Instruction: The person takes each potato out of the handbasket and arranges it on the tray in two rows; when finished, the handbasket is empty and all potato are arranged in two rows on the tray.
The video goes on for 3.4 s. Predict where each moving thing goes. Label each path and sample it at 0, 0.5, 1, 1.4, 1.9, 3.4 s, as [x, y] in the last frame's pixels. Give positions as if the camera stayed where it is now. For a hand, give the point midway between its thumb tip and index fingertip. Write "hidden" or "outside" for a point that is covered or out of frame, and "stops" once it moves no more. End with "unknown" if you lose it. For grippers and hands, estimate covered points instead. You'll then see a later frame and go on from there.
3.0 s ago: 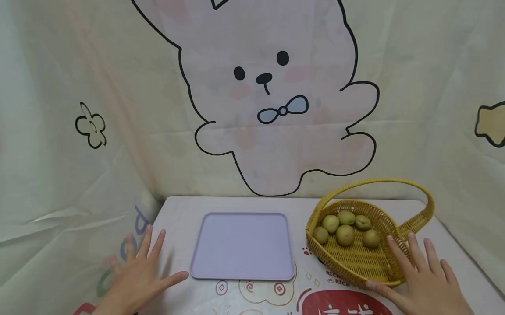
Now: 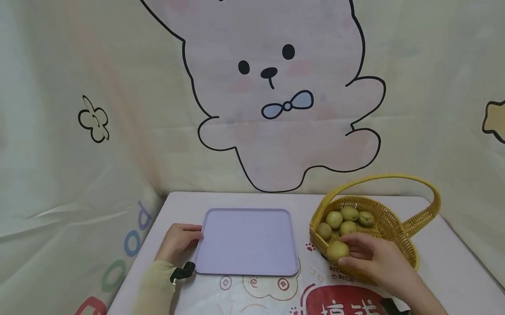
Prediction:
small yellow potato: [338, 252] [269, 238] [235, 224] [223, 222] stops
right hand: [342, 253] [274, 238] [240, 224] [227, 221] [223, 222] [230, 217]

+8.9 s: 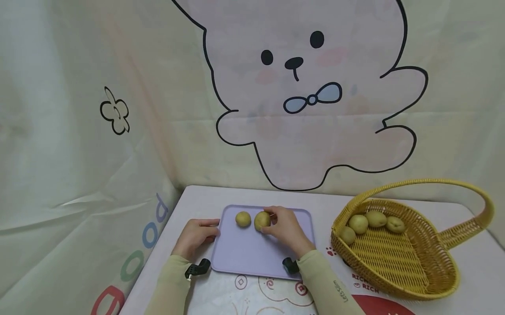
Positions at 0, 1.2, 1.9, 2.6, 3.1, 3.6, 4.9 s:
small dimpled yellow potato: [395, 225] [395, 225] [395, 225] [394, 221] [392, 222] [393, 223] [307, 235]
right hand: [266, 221] [273, 223] [368, 250] [399, 221] [402, 227] [403, 227] [312, 239]

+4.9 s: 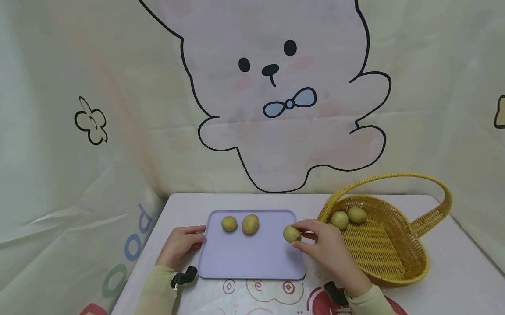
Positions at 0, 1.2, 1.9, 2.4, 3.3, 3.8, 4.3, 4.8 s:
small dimpled yellow potato: [292, 234] [273, 222] stops
right hand: [296, 237] [277, 224] [273, 225] [273, 224] [320, 243] [363, 211] stops

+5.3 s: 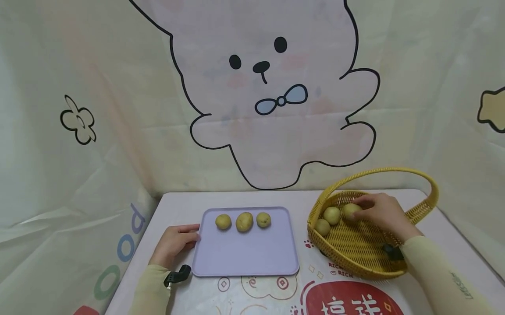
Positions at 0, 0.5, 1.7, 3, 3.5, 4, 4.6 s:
oval yellow potato: [351, 214] [340, 233] [225, 245] [217, 253] stops
right hand: [355, 210] [345, 233] [226, 244] [217, 252] [217, 252] [218, 250] [243, 242]

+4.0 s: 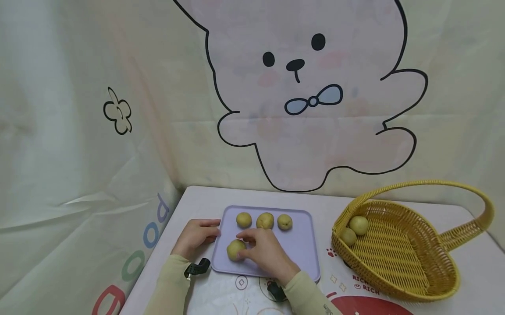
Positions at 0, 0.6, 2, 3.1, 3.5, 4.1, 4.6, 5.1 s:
pale yellow potato: [358, 225] [358, 225] [358, 225] [361, 227] [362, 228] [368, 239] [310, 251] [268, 250]
right hand: [239, 248] [265, 243] [372, 222] [369, 226] [370, 227] [378, 238] [318, 250] [275, 248]

